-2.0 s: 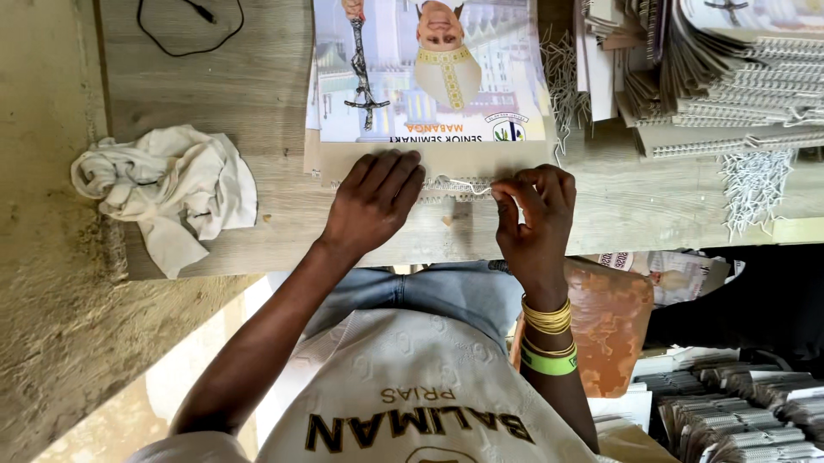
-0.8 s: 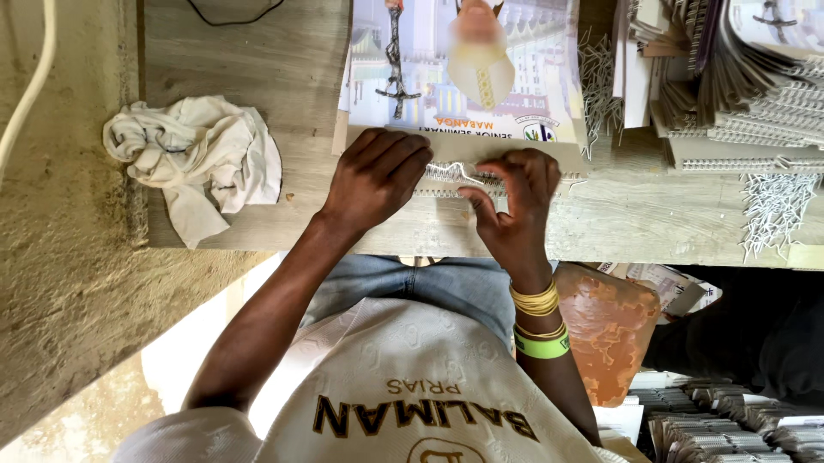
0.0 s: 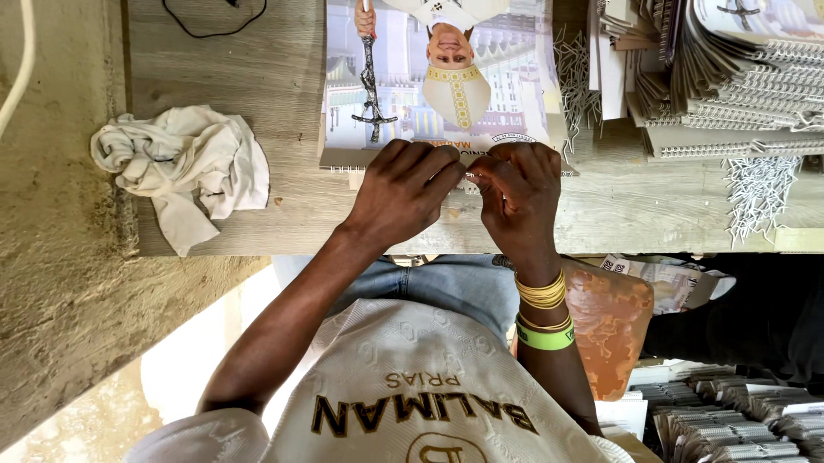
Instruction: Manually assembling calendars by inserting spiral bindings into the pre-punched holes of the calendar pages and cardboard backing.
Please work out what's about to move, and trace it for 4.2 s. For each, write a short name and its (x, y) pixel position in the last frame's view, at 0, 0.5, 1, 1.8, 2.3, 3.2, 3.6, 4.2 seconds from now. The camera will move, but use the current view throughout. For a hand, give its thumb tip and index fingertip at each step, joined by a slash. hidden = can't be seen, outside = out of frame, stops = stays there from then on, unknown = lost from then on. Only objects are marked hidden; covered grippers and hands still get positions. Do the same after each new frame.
spiral-bound calendar with pope portrait: (438, 75) (435, 75) (429, 75) (452, 37) (432, 41) stops
spiral-bound calendar with pope portrait: hidden hidden hidden (486, 145) (486, 145) (429, 158) (429, 157) (433, 152)
white wire hanger hook: (469, 174) (476, 175) (462, 150) (442, 114) stops
white wire hanger hook: hidden hidden hidden hidden (572, 191) (454, 176) (456, 175) (439, 169)
left hand: (446, 161)/(455, 171) (456, 159)/(457, 174) (475, 170)/(469, 171) (419, 150)/(421, 130) (400, 147)/(406, 154) (405, 168)/(409, 172) (405, 167)/(410, 172) (413, 161)/(413, 164)
right hand: (474, 164)/(471, 174) (474, 166)/(478, 173) (475, 169)/(484, 174) (578, 180)/(576, 178) (595, 199)/(594, 197) (489, 178)/(483, 180) (487, 176)/(482, 180) (453, 181)/(469, 163)

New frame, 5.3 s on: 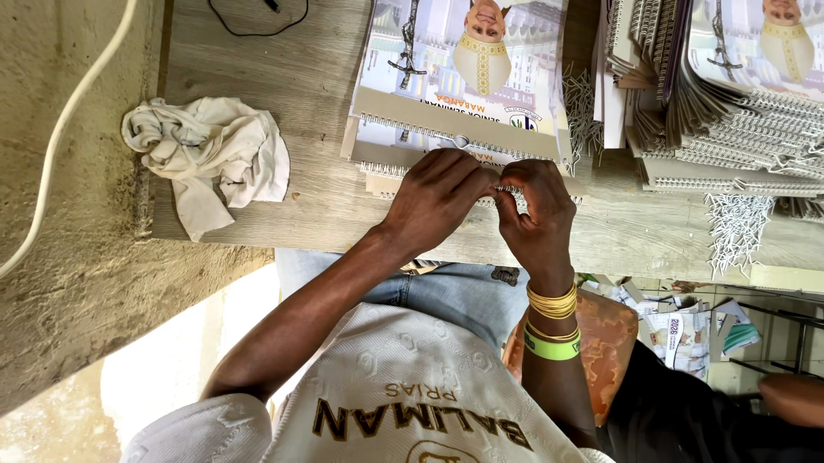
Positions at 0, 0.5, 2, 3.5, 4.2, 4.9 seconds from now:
spiral-bound calendar with pope portrait: (463, 64) (475, 37) (482, 30) (474, 45) (471, 49) (469, 50)
spiral-bound calendar with pope portrait: (418, 154) (475, 149) (475, 149) (467, 142) (461, 145) (458, 147)
white wire hanger hook: (497, 188) (484, 169) (514, 181) (488, 154) (470, 148) (464, 151)
left hand: (498, 179)/(487, 185) (438, 142)/(445, 122) (451, 124)/(456, 123) (445, 140)/(443, 144) stops
right hand: (490, 179)/(497, 184) (500, 162)/(499, 167) (532, 184)/(533, 181) (515, 161)/(509, 164) (484, 152)/(483, 159) (475, 155)/(476, 159)

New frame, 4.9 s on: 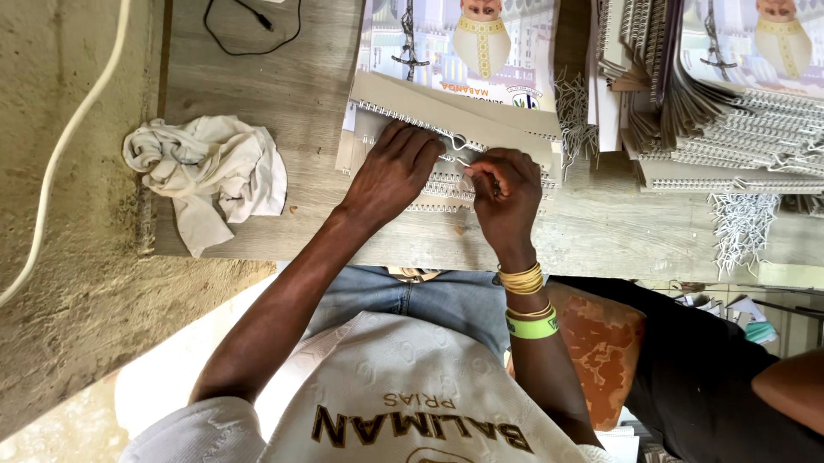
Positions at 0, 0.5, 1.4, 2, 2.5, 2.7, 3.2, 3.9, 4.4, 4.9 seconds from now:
spiral-bound calendar with pope portrait: (453, 156) (454, 160) (457, 169) (460, 173) (461, 173) (461, 172) (454, 170) (481, 165) (476, 161) (481, 166)
white wire hanger hook: (457, 161) (473, 178) (493, 179) (481, 185) (469, 188) (472, 183) (448, 179) (483, 183) (480, 180) (489, 184)
left hand: (441, 145)/(437, 151) (471, 177)/(475, 167) (426, 164)/(430, 173) (439, 174)/(432, 183) (438, 173)/(434, 179) (438, 171)/(433, 177) (426, 168)/(424, 171) (466, 174)/(465, 178) (464, 169)/(464, 175) (472, 173)/(470, 181)
right hand: (469, 164)/(470, 169) (475, 171)/(476, 171) (510, 184)/(507, 185) (500, 190)/(500, 191) (490, 189)/(490, 193) (492, 186)/(492, 190) (463, 185)/(463, 190) (486, 181)/(485, 183) (490, 176)/(483, 180) (485, 177)/(491, 179)

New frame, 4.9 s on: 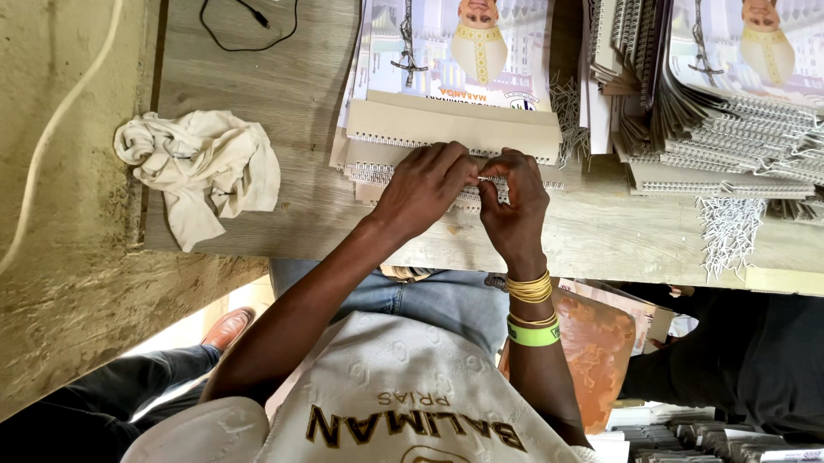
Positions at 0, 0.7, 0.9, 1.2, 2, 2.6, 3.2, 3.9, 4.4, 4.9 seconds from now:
spiral-bound calendar with pope portrait: (457, 71) (464, 49) (461, 60) (458, 58) (461, 67) (462, 60) (445, 77) (445, 77) (451, 76) (455, 70)
spiral-bound calendar with pope portrait: (474, 162) (463, 113) (460, 142) (451, 144) (459, 131) (458, 140) (441, 167) (441, 167) (447, 152) (446, 152)
spiral-bound calendar with pope portrait: hidden (485, 171) (485, 171) (485, 171) (485, 171) (464, 169) (451, 200) (445, 202) (443, 190) (457, 192)
white wire hanger hook: (482, 179) (462, 175) (457, 174) (448, 172) stops
white wire hanger hook: hidden hidden hidden hidden hidden (489, 192) (468, 202) (451, 207) (437, 201) (473, 209)
left hand: (465, 169)/(463, 177) (451, 156)/(471, 136) (438, 180)/(450, 160) (432, 169)/(434, 163) (440, 140)/(446, 143) (445, 167)/(438, 174) (428, 204)/(430, 197) (426, 201)/(433, 195) (416, 179)/(436, 166) (459, 209)/(468, 207)
right hand: (477, 173)/(484, 175) (558, 176)/(568, 175) (566, 177)/(568, 179) (566, 182)/(563, 186) (577, 205)/(575, 204) (515, 194)/(503, 189) (499, 203)/(492, 207) (477, 214)/(470, 214) (450, 208)/(454, 207) (473, 202)/(475, 204)

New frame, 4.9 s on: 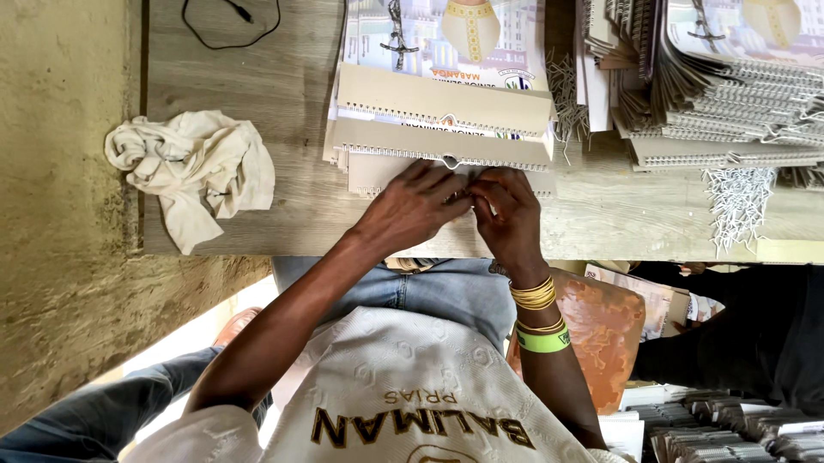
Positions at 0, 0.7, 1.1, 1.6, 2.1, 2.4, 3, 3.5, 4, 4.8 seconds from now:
spiral-bound calendar with pope portrait: (444, 58) (444, 58) (444, 58) (444, 58) (444, 58) (444, 58) (444, 58) (452, 32) (444, 44) (444, 46)
spiral-bound calendar with pope portrait: (444, 145) (444, 145) (444, 145) (444, 145) (444, 145) (444, 145) (444, 145) (448, 118) stops
spiral-bound calendar with pope portrait: (451, 179) (435, 179) (460, 172) (455, 164) (454, 162) (455, 157) (464, 155) (457, 126) (451, 143) (452, 129)
white wire hanger hook: (469, 195) (430, 186) (462, 187) (456, 180) (456, 179) (463, 172) hidden hidden (461, 134) (461, 134)
white wire hanger hook: hidden hidden hidden hidden hidden hidden hidden hidden (516, 179) (459, 152)
left hand: (454, 196)/(463, 194) (416, 168)/(419, 173) (451, 185)/(452, 190) (446, 173)/(443, 178) (446, 169)/(446, 173) (445, 158)/(444, 168) (486, 175)/(482, 169) (442, 157)/(470, 142) (419, 162)/(427, 160) (426, 142)/(427, 152)
right hand: (468, 188)/(470, 190) (450, 188)/(450, 194) (465, 184)/(469, 184) (464, 176)/(461, 180) (462, 172)/(462, 177) (471, 166)/(469, 169) (482, 162)/(482, 163) (561, 164)/(568, 163) (534, 196)/(534, 191) (483, 154)/(482, 160)

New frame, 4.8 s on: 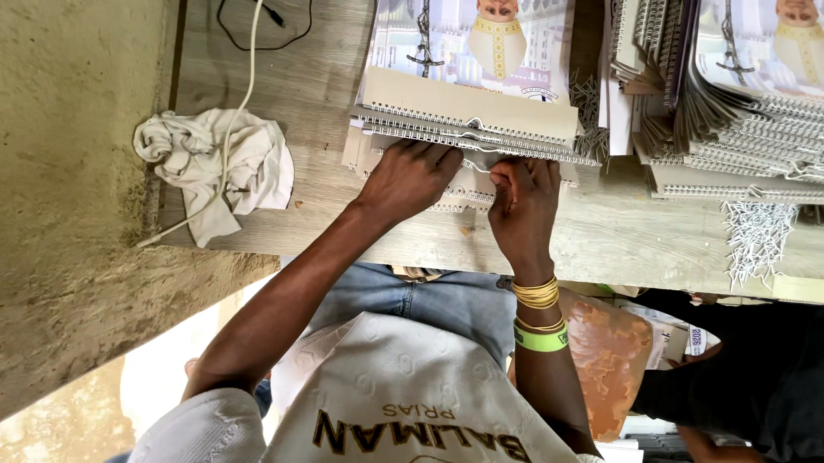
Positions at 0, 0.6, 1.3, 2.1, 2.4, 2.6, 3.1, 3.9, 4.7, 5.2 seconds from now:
spiral-bound calendar with pope portrait: (470, 62) (470, 49) (471, 50) (473, 61) (471, 62) (477, 52) (472, 35) (480, 55) (471, 61) (470, 69)
spiral-bound calendar with pope portrait: (472, 144) (473, 140) (472, 140) (476, 134) (476, 133) (477, 139) (468, 127) (474, 134) (471, 141) (467, 147)
spiral-bound calendar with pope portrait: (471, 177) (473, 173) (461, 170) (494, 159) (483, 154) (472, 150) (465, 133) (466, 140) (470, 149) (469, 155)
white wire hanger hook: (478, 167) (480, 163) (460, 160) (506, 166) (510, 169) (504, 163) (488, 148) stops
left hand: (446, 155)/(446, 165) (449, 151)/(445, 161) (432, 154)/(436, 159) (486, 150)/(488, 160) (502, 160)/(500, 160) (497, 185)/(489, 191) (479, 160)/(486, 152) (473, 170)/(486, 154) (440, 170)/(446, 166) (445, 170)/(447, 166)
right hand: (501, 171)/(500, 177) (501, 164)/(498, 169) (471, 170)/(476, 167) (503, 161)/(503, 163) (501, 160)/(503, 164) (507, 152)/(507, 158) (566, 153)/(572, 169) (586, 196)/(588, 195) (518, 177)/(516, 178) (518, 183)/(515, 184)

